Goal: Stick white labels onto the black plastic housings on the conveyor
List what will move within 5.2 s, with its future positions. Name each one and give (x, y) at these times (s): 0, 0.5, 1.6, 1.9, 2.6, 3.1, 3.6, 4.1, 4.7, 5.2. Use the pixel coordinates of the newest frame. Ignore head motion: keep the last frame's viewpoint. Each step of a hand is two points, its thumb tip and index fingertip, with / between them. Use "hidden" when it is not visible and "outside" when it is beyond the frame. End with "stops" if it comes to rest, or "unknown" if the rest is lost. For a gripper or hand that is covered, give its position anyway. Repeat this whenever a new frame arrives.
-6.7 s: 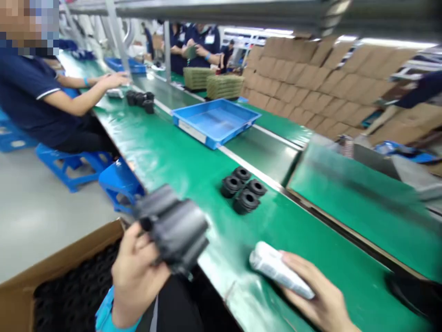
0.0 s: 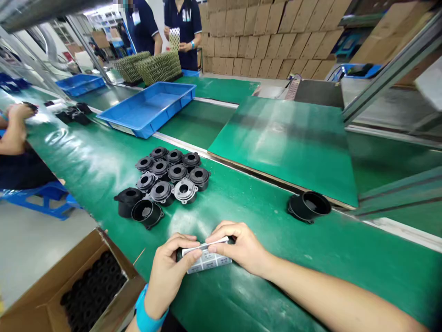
sheet of white labels: (207, 256) (213, 241) (214, 241) (214, 244) (223, 252) (233, 251) stops
black plastic housing: (147, 213) (147, 213) (147, 213) (147, 213) (147, 213) (146, 213) (187, 209) (230, 207) (219, 208) (225, 209)
small white label: hidden hidden hidden hidden (211, 222) (219, 214) (246, 215) (268, 187) (258, 194) (246, 214)
small white label: hidden hidden hidden hidden (216, 200) (227, 195) (263, 191) (277, 165) (260, 172) (248, 165)
small white label: hidden hidden hidden hidden (224, 193) (232, 191) (277, 189) (292, 154) (274, 157) (260, 169)
left hand: (200, 247)/(198, 247) (203, 228)/(202, 234) (201, 220)/(196, 241) (203, 219)/(195, 241) (225, 247)/(219, 242) (147, 220)/(139, 216) (173, 208)/(165, 191) (221, 197)/(239, 205) (219, 198)/(214, 195) (214, 198)/(219, 200)
right hand: (204, 247)/(204, 242) (208, 229)/(208, 228) (218, 221)/(216, 202) (221, 225)/(215, 216) (223, 223)/(229, 199) (231, 217)/(237, 195) (260, 217)/(285, 191) (277, 189)/(293, 158) (266, 191)/(281, 160) (255, 206)/(265, 173)

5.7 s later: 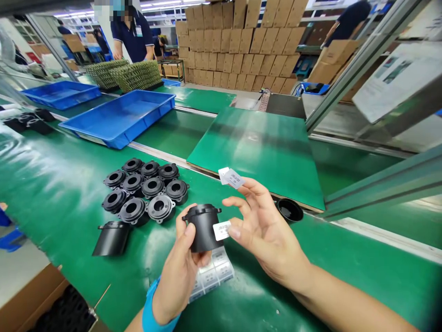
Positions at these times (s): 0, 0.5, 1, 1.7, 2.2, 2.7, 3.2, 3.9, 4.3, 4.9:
black plastic housing: (204, 228) (202, 233) (202, 232) (203, 233) (203, 232) (199, 231) (202, 234) (254, 221) (268, 217) (268, 217)
black plastic housing: (113, 239) (113, 239) (113, 239) (113, 239) (113, 239) (113, 239) (113, 239) (113, 238) (106, 247) (193, 220)
small white label: (222, 231) (212, 248) (211, 247) (212, 246) (212, 247) (211, 243) (214, 246) hidden hidden hidden
small white label: (225, 175) (226, 198) (222, 201) (220, 204) (219, 205) (238, 182) (222, 186) (227, 172) (218, 188) (238, 201)
small white label: (234, 179) (222, 184) (220, 187) (219, 187) (219, 188) (246, 189) (231, 187) (241, 166) (221, 181) (251, 166)
left hand: (192, 218)/(197, 208) (193, 225)/(189, 206) (196, 226)/(191, 206) (195, 227)/(191, 207) (197, 227)/(192, 206) (187, 234)/(178, 209) (189, 241)/(179, 219) (126, 233)/(93, 226) (70, 253)/(80, 227) (177, 210)/(198, 216)
right hand: (228, 226)/(240, 182) (221, 246)/(233, 203) (220, 245)/(227, 207) (220, 246)/(225, 209) (220, 245)/(225, 209) (231, 243)/(251, 195) (225, 231)/(232, 193) (237, 210)/(230, 178) (229, 226)/(228, 186) (250, 199)/(256, 172)

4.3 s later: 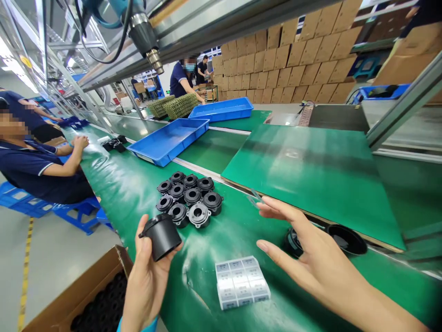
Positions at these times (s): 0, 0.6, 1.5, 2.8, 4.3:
black plastic housing: (162, 236) (230, 225) (235, 237) (235, 237) (247, 241)
small white label: (253, 200) (272, 212) (245, 250) (244, 249) (255, 262)
small white label: (256, 194) (284, 183) (250, 201) (249, 205) (253, 206)
left hand: (147, 232)/(148, 217) (215, 216)/(232, 224) (223, 227)/(224, 213) (220, 229)/(222, 213) (232, 245)/(230, 219)
right hand: (263, 236)/(262, 199) (283, 212)/(290, 189) (251, 246)/(255, 206) (252, 250)/(256, 209) (251, 254)/(253, 212)

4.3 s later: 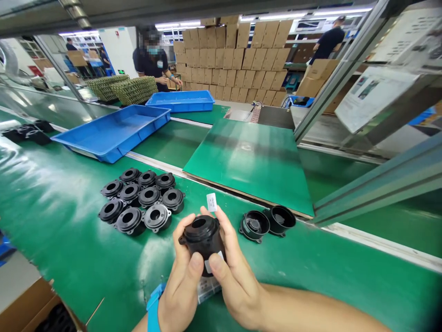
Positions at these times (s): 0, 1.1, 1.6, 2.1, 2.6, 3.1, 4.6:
black plastic housing: (204, 243) (231, 218) (231, 212) stops
black plastic housing: (157, 218) (168, 237) (176, 256) (196, 247) (201, 237) (188, 229) (188, 237)
small white label: (211, 202) (215, 180) (188, 206) (206, 194) (212, 187) (218, 221) (197, 250)
left hand: (191, 249)/(191, 219) (158, 218)/(161, 223) (156, 210)/(176, 231) (182, 220)/(186, 217) (192, 230)/(197, 216) (175, 226)/(186, 218) (184, 236)/(183, 211)
right hand: (209, 256)/(212, 208) (217, 218)/(216, 185) (192, 290)/(191, 209) (204, 251)/(211, 198) (205, 255)/(218, 193) (226, 214)/(225, 219) (197, 256)/(208, 219)

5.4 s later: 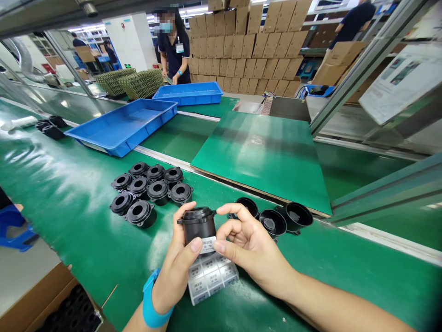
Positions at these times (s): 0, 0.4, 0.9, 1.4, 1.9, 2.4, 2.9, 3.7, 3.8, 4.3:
sheet of white labels: (212, 278) (212, 278) (212, 278) (212, 278) (212, 278) (201, 279) (199, 292) (205, 306) (201, 299) (197, 310)
black plastic housing: (199, 231) (199, 231) (194, 231) (198, 235) (240, 247) (277, 257) stops
small white label: (208, 244) (208, 245) (202, 246) (197, 255) (235, 232) hidden hidden hidden hidden hidden
left hand: (197, 232)/(192, 205) (197, 233)/(192, 205) (191, 234)/(187, 204) (214, 242)/(196, 206) (190, 217)/(200, 220) (214, 273)/(201, 251) (195, 261)/(197, 256) (192, 259)/(192, 274) (189, 257)/(191, 269) (191, 255)/(192, 264)
right hand: (208, 251)/(218, 215) (209, 252)/(218, 216) (215, 266)/(227, 210) (210, 247)/(207, 219) (241, 224)/(233, 225) (213, 277)/(200, 263) (201, 271)/(199, 252) (201, 255)/(205, 256) (204, 251)/(205, 247) (210, 260)/(204, 252)

